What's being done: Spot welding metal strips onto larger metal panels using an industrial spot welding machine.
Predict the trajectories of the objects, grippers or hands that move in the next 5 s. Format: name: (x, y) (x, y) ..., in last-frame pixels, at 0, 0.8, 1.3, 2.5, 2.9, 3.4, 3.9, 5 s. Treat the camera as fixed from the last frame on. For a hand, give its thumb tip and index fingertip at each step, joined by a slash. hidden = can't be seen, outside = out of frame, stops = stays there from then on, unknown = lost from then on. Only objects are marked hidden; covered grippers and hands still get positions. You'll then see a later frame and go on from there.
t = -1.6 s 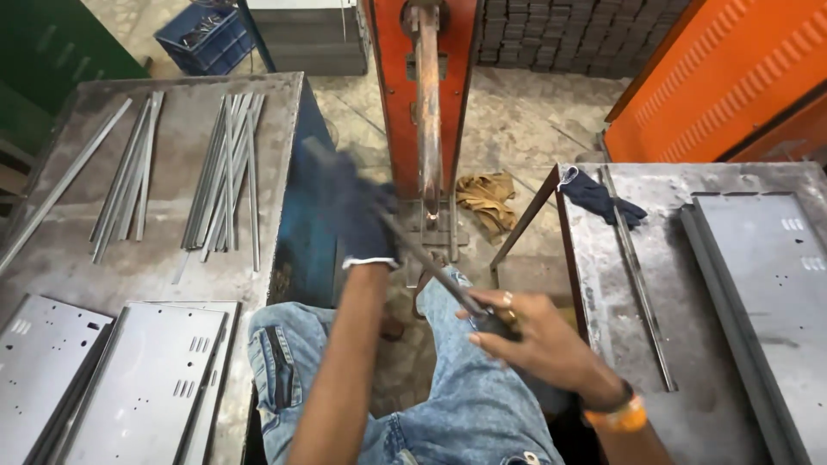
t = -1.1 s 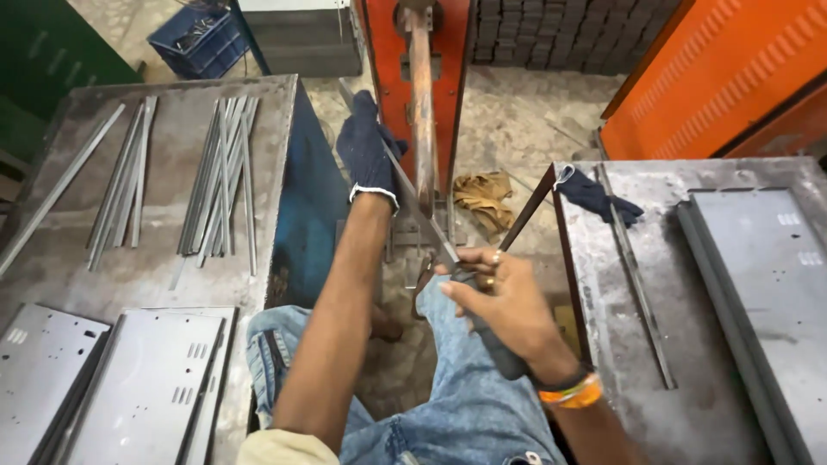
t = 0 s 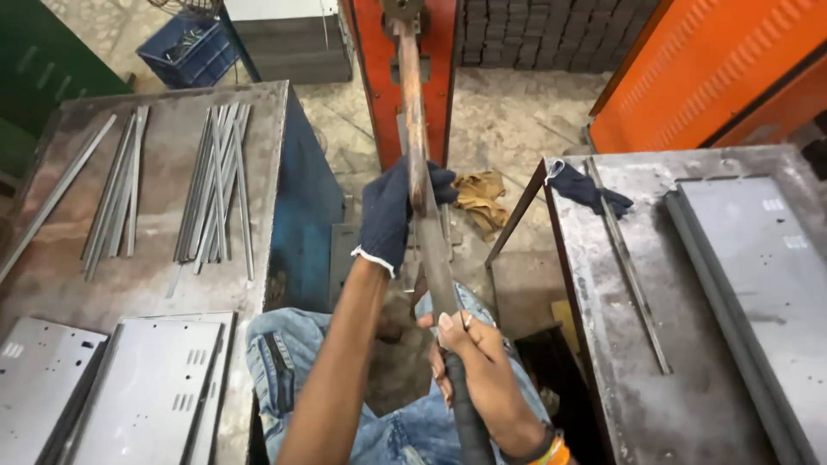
flat metal file with black handle: (443, 304) (588, 288) (604, 263) stops
long metal spacer bar: (627, 264) (627, 264) (627, 264) (720, 317) outside outside outside (449, 126)
grey sheet metal panel with vents: (765, 300) (765, 300) (765, 300) outside outside hidden (473, 211) (345, 207)
left hand: (405, 160)/(433, 167) (398, 240)/(410, 241) (515, 284)/(529, 288) (576, 303)/(589, 311) (619, 282)/(625, 277) (564, 275)/(555, 260) (411, 273)/(422, 251) (362, 299)/(358, 278)
right hand: (444, 322)/(422, 328) (577, 308)/(576, 319) (591, 291)/(611, 278) (735, 334)/(742, 334) outside outside (686, 211)/(696, 210) (473, 126)/(480, 126)

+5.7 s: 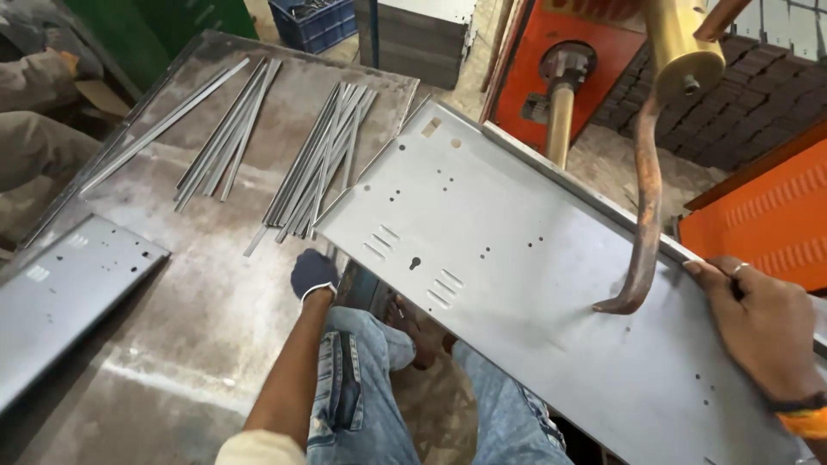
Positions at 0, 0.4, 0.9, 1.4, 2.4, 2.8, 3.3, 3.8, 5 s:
long metal spacer bar: (665, 242) (664, 235) (671, 240) (662, 236) (641, 227) (631, 219) (638, 220) (642, 228) (634, 224)
grey sheet metal panel with vents: (569, 284) (569, 287) (571, 296) (567, 295) (574, 310) (576, 313) (600, 330) (592, 325) (603, 325)
thin metal strip: hidden hidden hidden hidden (314, 232) (369, 257) (614, 229) (600, 225) (608, 223)
left hand: (324, 256)/(319, 259) (316, 290)/(302, 292) (304, 300)/(290, 302) (291, 296)/(282, 299) (256, 350)/(266, 335) (168, 309)/(185, 283) (472, 209)/(458, 213) (402, 187)/(404, 177) (432, 187)/(432, 176)
right hand: (702, 267)/(711, 272) (689, 255)/(703, 255) (694, 259)/(705, 265) (689, 253)/(694, 251) (680, 244)/(678, 239) (665, 225)/(666, 221) (669, 231)/(664, 222) (680, 243)/(674, 225) (701, 246)/(690, 223)

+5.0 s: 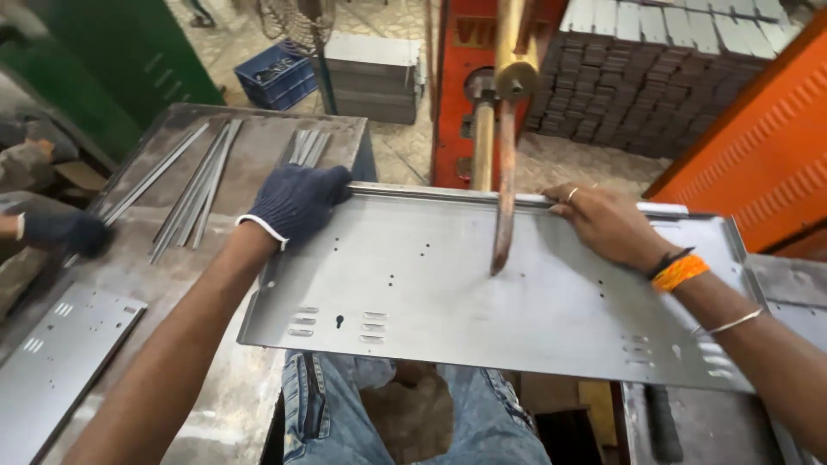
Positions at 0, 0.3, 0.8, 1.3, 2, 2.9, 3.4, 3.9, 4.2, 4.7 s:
long metal spacer bar: (504, 198) (491, 196) (487, 221) (489, 255) (585, 255) (663, 269) (655, 295) (527, 244) (483, 238) (429, 246)
grey sheet metal panel with vents: (498, 284) (486, 285) (487, 321) (491, 359) (569, 358) (652, 372) (651, 399) (518, 342) (486, 333) (400, 347)
thin metal strip: (485, 200) (490, 204) (486, 227) (488, 263) (584, 263) (662, 278) (654, 303) (526, 250) (481, 245) (427, 253)
left hand: (341, 194)/(341, 186) (334, 193)/(329, 190) (327, 219)/(318, 214) (324, 251)/(319, 243) (414, 241)/(409, 233) (478, 227)/(475, 229) (468, 238)/(470, 240) (387, 226)/(375, 202) (438, 246)/(421, 245) (368, 258)/(349, 251)
right hand: (558, 206)/(551, 191) (653, 215)/(657, 208) (666, 241)/(665, 231) (674, 270)/(674, 266) (636, 268)/(648, 262) (700, 277)/(721, 281) (712, 304)/(735, 298) (544, 254)/(562, 239) (528, 253)/(543, 231) (555, 257)/(575, 261)

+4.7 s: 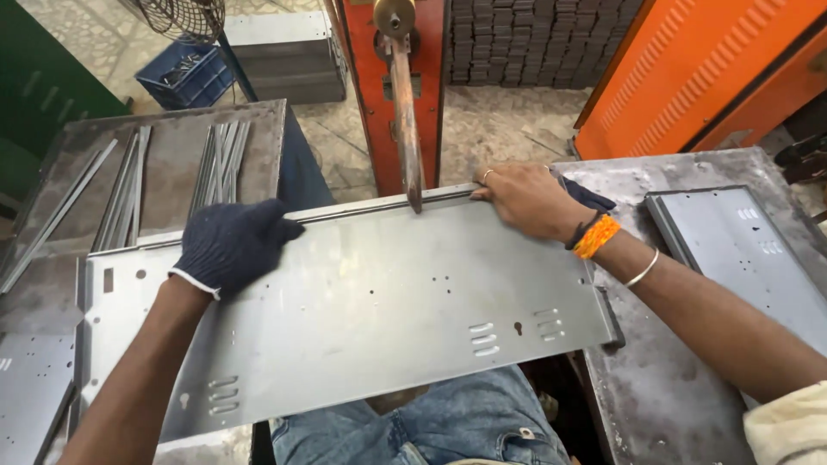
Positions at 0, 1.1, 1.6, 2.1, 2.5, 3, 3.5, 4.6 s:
long metal spacer bar: (355, 207) (287, 232) (289, 235) (377, 310) (404, 325) (396, 325) (538, 287) (432, 315)
grey sheet metal panel with vents: (349, 310) (286, 328) (291, 331) (383, 410) (396, 419) (385, 419) (354, 430) outside
thin metal strip: (355, 214) (287, 239) (289, 243) (377, 317) (393, 334) (385, 335) hidden hidden
left hand: (296, 232)/(277, 230) (229, 258)/(212, 256) (232, 272)/(205, 280) (327, 333)/(294, 342) (378, 361)/(340, 351) (398, 373)/(372, 335) (353, 346)/(337, 352) (414, 330)/(423, 331)
right hand: (479, 191)/(499, 191) (491, 198)/(473, 187) (465, 192)/(459, 188) (553, 247)/(541, 234) (504, 339)/(497, 291) (429, 343)/(421, 309) (552, 303)/(570, 282) (465, 354)/(482, 344)

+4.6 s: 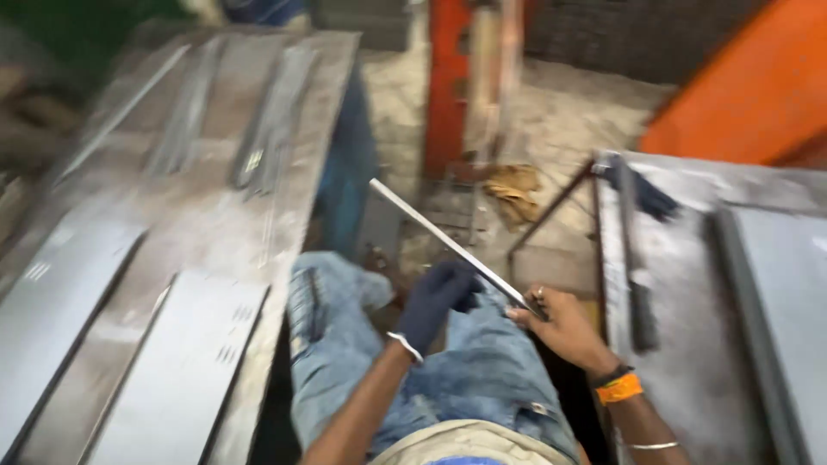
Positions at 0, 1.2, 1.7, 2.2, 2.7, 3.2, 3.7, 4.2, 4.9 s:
long metal spacer bar: (485, 271) outside outside outside outside outside (826, 111) (531, 133) (498, 95)
grey sheet metal panel with vents: (782, 323) outside outside outside outside (761, 301) (701, 195) (514, 122) (439, 138)
left hand: (467, 279)/(475, 283) (671, 314)/(670, 322) (684, 285)/(680, 278) (697, 219)/(685, 194) (638, 207)/(644, 223) (630, 323)/(654, 304) (517, 222)/(539, 196) (514, 233)/(529, 205) (507, 237)/(517, 211)
right hand: (511, 316)/(528, 312) outside outside outside outside outside outside/(804, 203) (581, 131)/(570, 127) (526, 99)/(537, 77)

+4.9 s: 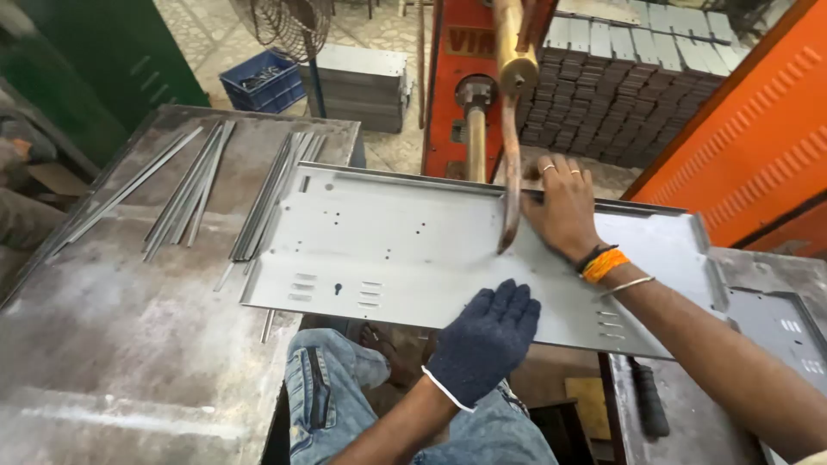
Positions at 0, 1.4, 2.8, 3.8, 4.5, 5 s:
long metal spacer bar: (498, 191) (477, 188) (479, 187) (494, 186) (477, 190) (486, 227)
grey sheet metal panel with vents: (478, 265) (476, 272) (481, 269) (484, 268) (477, 277) (491, 327)
thin metal strip: (267, 325) hidden (460, 192) (483, 192) (482, 196) (491, 233)
right hand: (523, 195)/(532, 178) (519, 189)/(523, 187) (519, 193)/(514, 182) (567, 193)/(565, 181) (621, 200)/(631, 206) (642, 246)/(659, 252)

